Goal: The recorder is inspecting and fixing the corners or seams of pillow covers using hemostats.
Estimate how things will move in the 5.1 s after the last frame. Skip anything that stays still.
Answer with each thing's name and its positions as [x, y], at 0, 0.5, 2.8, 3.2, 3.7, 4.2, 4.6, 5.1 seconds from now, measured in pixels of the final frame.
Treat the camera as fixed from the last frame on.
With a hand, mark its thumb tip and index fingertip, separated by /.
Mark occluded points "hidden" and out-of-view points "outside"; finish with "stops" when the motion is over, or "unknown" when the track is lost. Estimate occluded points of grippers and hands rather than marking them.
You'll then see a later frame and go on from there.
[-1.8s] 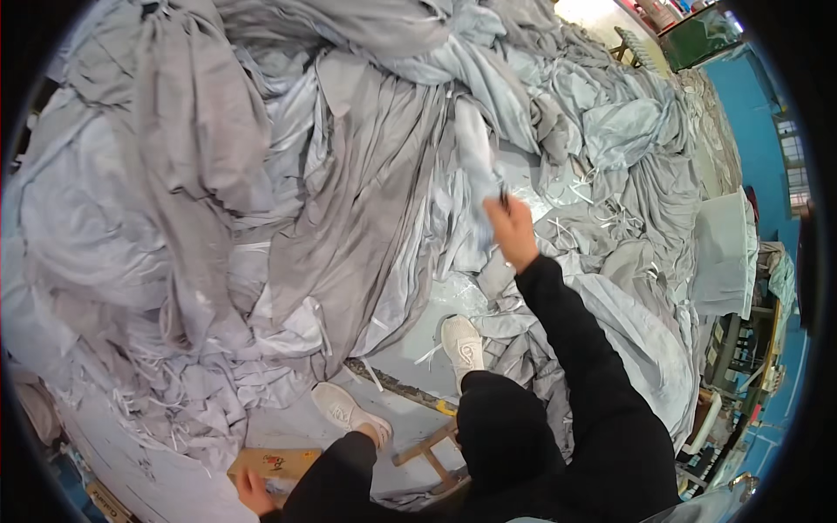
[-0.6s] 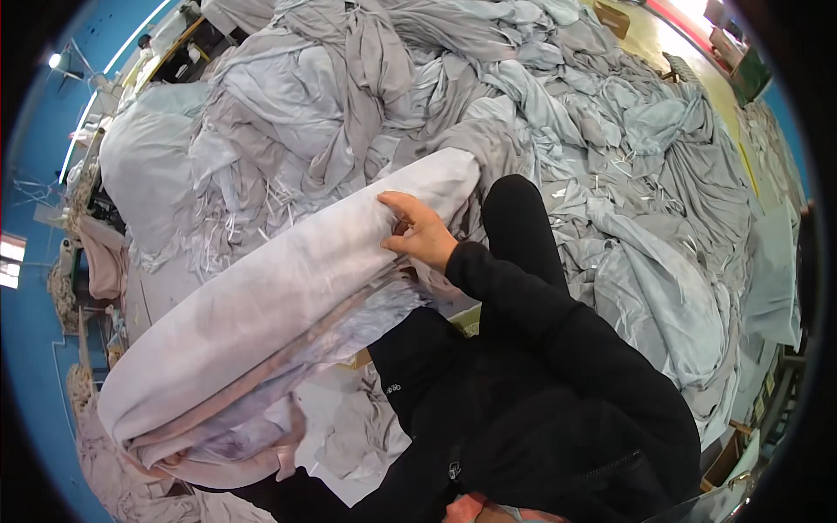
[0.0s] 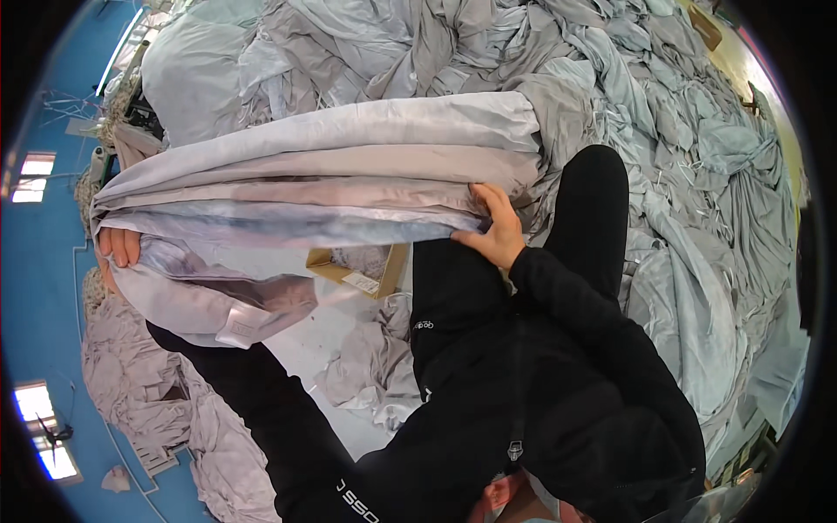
grey and pale blue fabric cover: [340, 177] [356, 166] [552, 186] [501, 196] [475, 187] [499, 182] [502, 186] [493, 187]
left hand: [98, 214]/[100, 194] [78, 240]/[73, 227] [438, 239]/[423, 208] [456, 280]/[441, 244] [422, 234]/[419, 211] [474, 208]/[460, 196] [440, 204]/[443, 207] [299, 208]/[307, 204]
right hand: [457, 237]/[472, 191] [480, 225]/[479, 200] [761, 225]/[763, 211] [543, 254]/[528, 223] [530, 170]/[537, 170] [526, 184]/[531, 185] stops

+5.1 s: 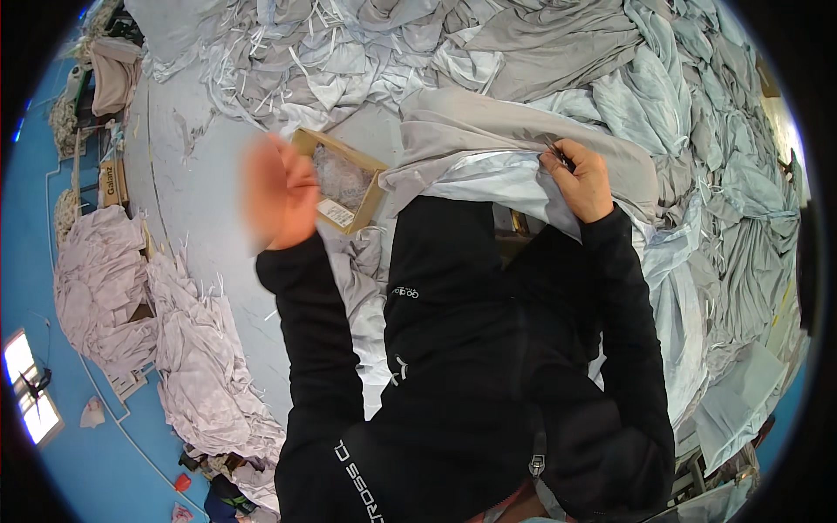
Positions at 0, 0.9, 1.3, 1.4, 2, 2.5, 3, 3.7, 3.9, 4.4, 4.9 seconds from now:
grey and pale blue fabric cover: [504, 148] [487, 146] [494, 145] [501, 145] [496, 137] [480, 129] [482, 128] [483, 128] [483, 128] [479, 129] [467, 137]
black thread snips: [561, 157] [578, 157] [573, 160] [580, 162] [478, 179] [455, 173] [452, 177] [444, 182] [445, 182] [449, 178] [505, 153]
left hand: [247, 158]/[258, 152] [224, 177]/[224, 178] [276, 188]/[262, 189] [315, 178]/[310, 176] [447, 181]/[433, 185] [431, 186]/[429, 186] [434, 186]/[431, 185] [435, 187]/[431, 187] [435, 187]/[431, 186] [436, 187]/[431, 186] [411, 203]/[404, 180]
right hand: [545, 157]/[552, 157] [565, 158]/[571, 156] [559, 160]/[563, 152] [562, 163]/[565, 149] [476, 193]/[473, 166] [474, 187]/[457, 165] [472, 188]/[455, 167] [466, 190]/[451, 172] [466, 190]/[453, 173] [468, 186]/[456, 170] [507, 163]/[494, 138]

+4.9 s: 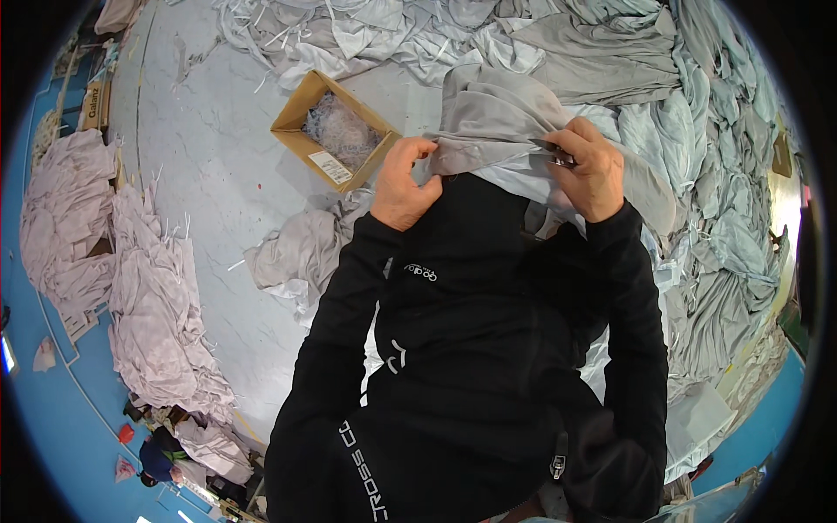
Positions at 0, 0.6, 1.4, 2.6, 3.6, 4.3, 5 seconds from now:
grey and pale blue fabric cover: [517, 124] [534, 139] [537, 149] [526, 139] [564, 138] [572, 134] [567, 131]
black thread snips: [553, 152] [656, 165] [618, 166] [560, 135] [563, 140] [522, 150] hidden
left hand: [435, 175]/[434, 149] [437, 153]/[437, 147] [456, 133]/[452, 124] [350, 96]/[345, 90] [499, 139]/[504, 136] [495, 141]/[495, 138] [497, 144]/[496, 142]
right hand: [551, 162]/[548, 134] [625, 169]/[625, 176] [607, 162]/[609, 167] [547, 138]/[551, 142] [549, 142]/[557, 138] [529, 165]/[535, 139] unknown

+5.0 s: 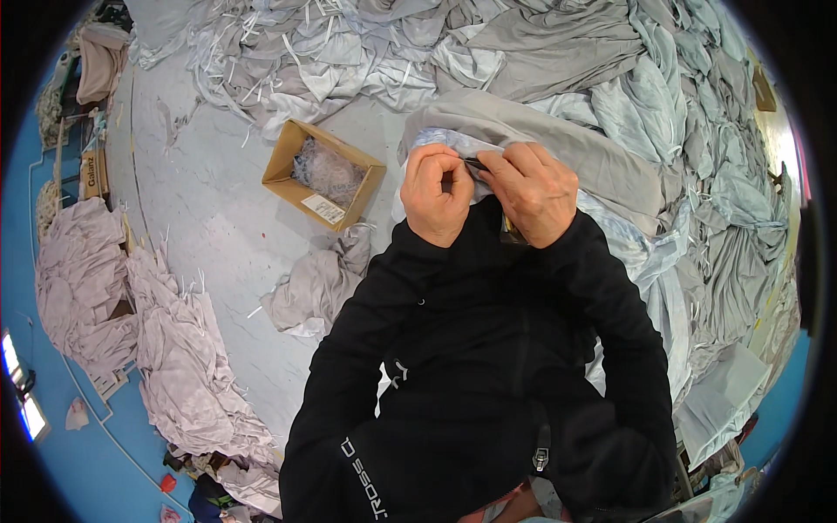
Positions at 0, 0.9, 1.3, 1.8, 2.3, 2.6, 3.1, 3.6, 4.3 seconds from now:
grey and pale blue fabric cover: [523, 135] [487, 148] [501, 150] [526, 173] [527, 174] [517, 173] [518, 168] [472, 207] [534, 206]
black thread snips: hidden hidden [537, 177] [644, 221] [658, 237] [658, 231] [657, 234] [602, 286] [573, 283]
left hand: [458, 164]/[455, 163] [331, 169]/[317, 161] [451, 156]/[447, 128] [433, 179]/[429, 145] [413, 164]/[413, 163] [419, 219]/[398, 178] [426, 210]/[402, 174] [245, 252]/[240, 242] [509, 294]/[528, 251]

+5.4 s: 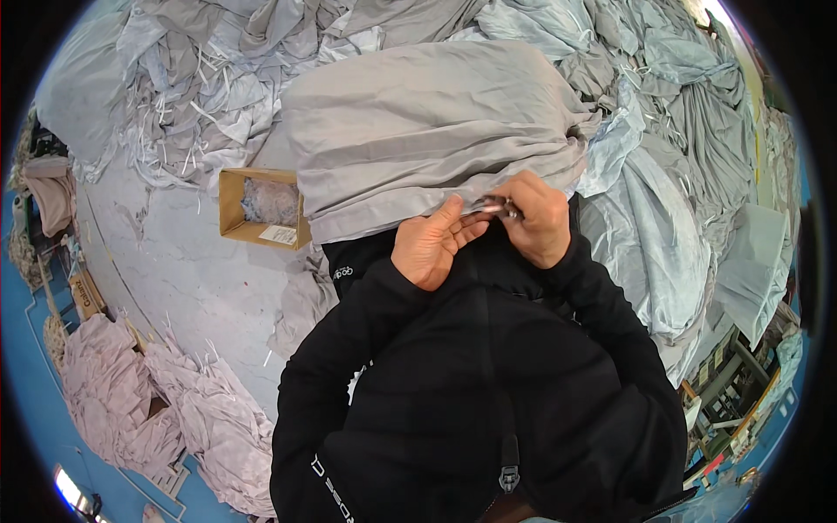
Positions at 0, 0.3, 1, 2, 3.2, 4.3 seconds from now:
grey and pale blue fabric cover: [432, 137] [433, 139] [448, 133] [436, 135] [479, 123] [468, 122]
black thread snips: [498, 208] [615, 150] hidden [653, 156] [667, 169] [546, 148]
left hand: [453, 193]/[472, 199] [459, 208]/[474, 210] [495, 198]/[491, 179] [500, 189]/[496, 191] [611, 179]/[612, 184] [435, 175]/[422, 193]
right hand: [500, 198]/[498, 191] [583, 155]/[578, 163] [733, 221]/[734, 221] [627, 149]/[621, 156] [636, 174]/[636, 180] [536, 151]/[534, 145]

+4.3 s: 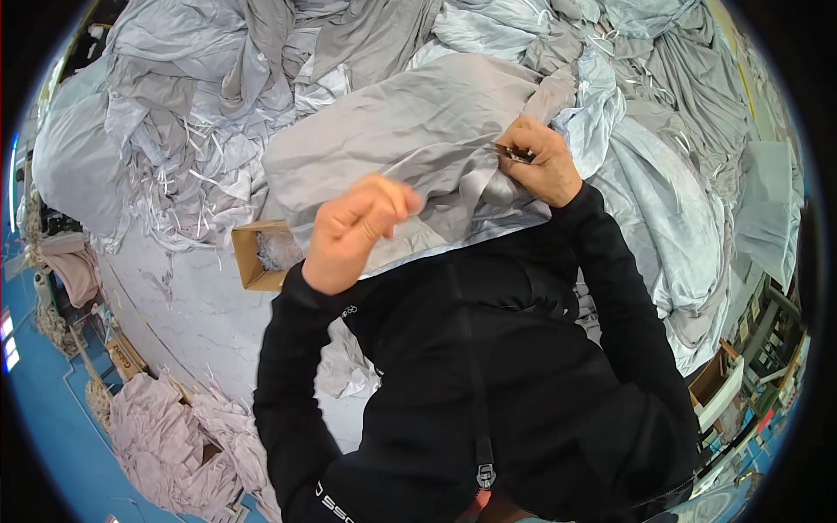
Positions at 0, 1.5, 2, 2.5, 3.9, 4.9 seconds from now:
grey and pale blue fabric cover: [418, 157] [427, 144] [409, 168] [407, 171] [400, 168] [380, 182]
black thread snips: [514, 153] [559, 127] [598, 119] [589, 111] [668, 154] [486, 218]
left hand: [397, 218]/[392, 235] [404, 148]/[404, 156] [163, 264]/[165, 269] [113, 362]/[117, 369] [439, 216]/[455, 227] [461, 233]/[468, 222]
right hand: [505, 160]/[502, 154] [545, 130]/[546, 129] [584, 121]/[582, 120] [572, 114]/[570, 115] [653, 156]/[652, 154] [472, 226]/[477, 222]

